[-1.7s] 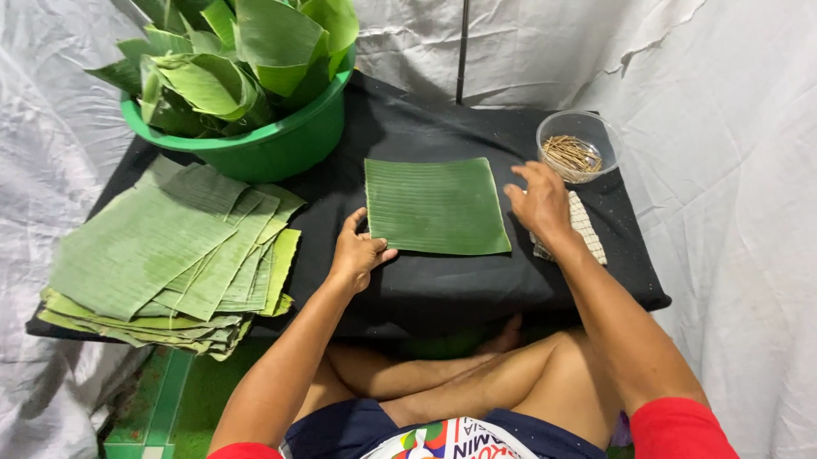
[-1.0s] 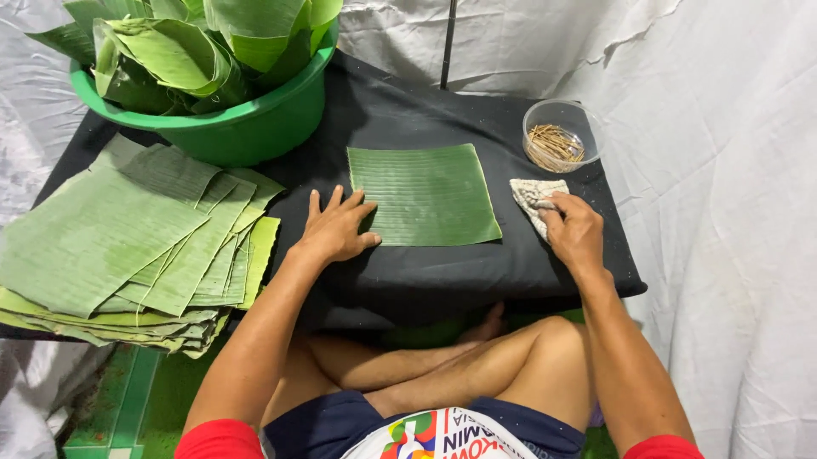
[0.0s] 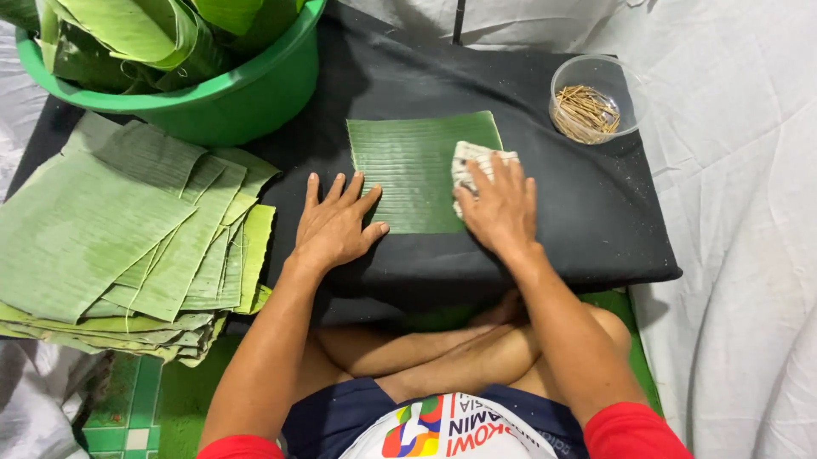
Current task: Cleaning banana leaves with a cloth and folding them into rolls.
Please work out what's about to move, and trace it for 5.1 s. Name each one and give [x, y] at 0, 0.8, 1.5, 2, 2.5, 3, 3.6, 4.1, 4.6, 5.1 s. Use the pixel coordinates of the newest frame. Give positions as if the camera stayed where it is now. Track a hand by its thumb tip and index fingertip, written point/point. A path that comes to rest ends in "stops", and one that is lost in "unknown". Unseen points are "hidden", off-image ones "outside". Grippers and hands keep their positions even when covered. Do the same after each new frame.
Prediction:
white checked cloth: [483, 172] [423, 170] [420, 164] [478, 133] [420, 141] [460, 144] [482, 161] [469, 182] [551, 207] [551, 207]
left hand: [385, 225]/[374, 189] [384, 226]/[375, 189] [383, 226]/[374, 189] [384, 227]/[375, 190] [383, 227]/[374, 190] [385, 226]/[375, 191] [383, 224]/[374, 187] [385, 222]/[376, 185] [377, 178]/[373, 157] [380, 177]/[370, 113]
right hand: [461, 191]/[472, 167] [404, 189]/[412, 162] [398, 185]/[406, 156] [453, 149]/[466, 124] [398, 159]/[407, 133] [434, 162]/[448, 137] [458, 179]/[471, 153] [452, 205]/[457, 174] [515, 159]/[527, 152] [495, 130]/[498, 103]

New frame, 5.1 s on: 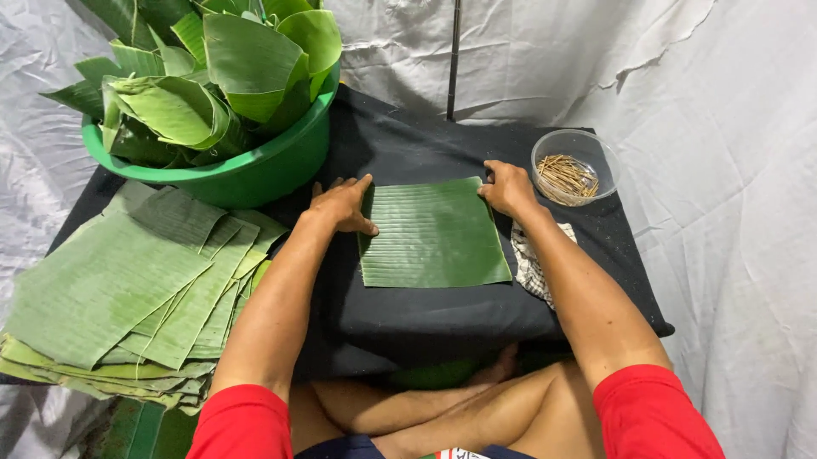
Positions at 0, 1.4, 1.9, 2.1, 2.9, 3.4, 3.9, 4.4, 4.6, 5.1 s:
white checked cloth: [537, 261] [535, 250] [519, 232] [427, 241] [487, 234] [411, 227] [467, 215] [431, 199] [467, 189] [441, 185]
left hand: [375, 234]/[368, 176] [358, 280]/[368, 279] [370, 271]/[370, 240] stops
right hand: [483, 190]/[486, 166] [522, 267]/[539, 230] [526, 244]/[521, 239] [430, 252]/[429, 242] [464, 253]/[476, 229] [390, 248]/[397, 222] [443, 230]/[454, 209] [416, 216]/[423, 192] [446, 201]/[457, 179] [427, 201]/[432, 178]

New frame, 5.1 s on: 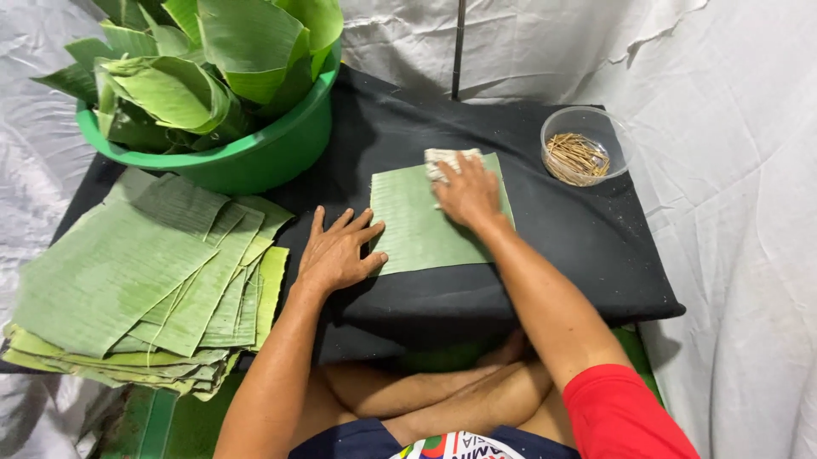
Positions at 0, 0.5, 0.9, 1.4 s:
white checked cloth: [452, 171] [552, 216] [592, 238] [592, 238]
left hand: [383, 256]/[382, 223] [385, 252]/[381, 222] [387, 226]/[372, 202] [381, 200]/[367, 184]
right hand: [438, 187]/[442, 164] [546, 232]/[543, 211] [497, 255]/[494, 237] [499, 259]/[499, 240]

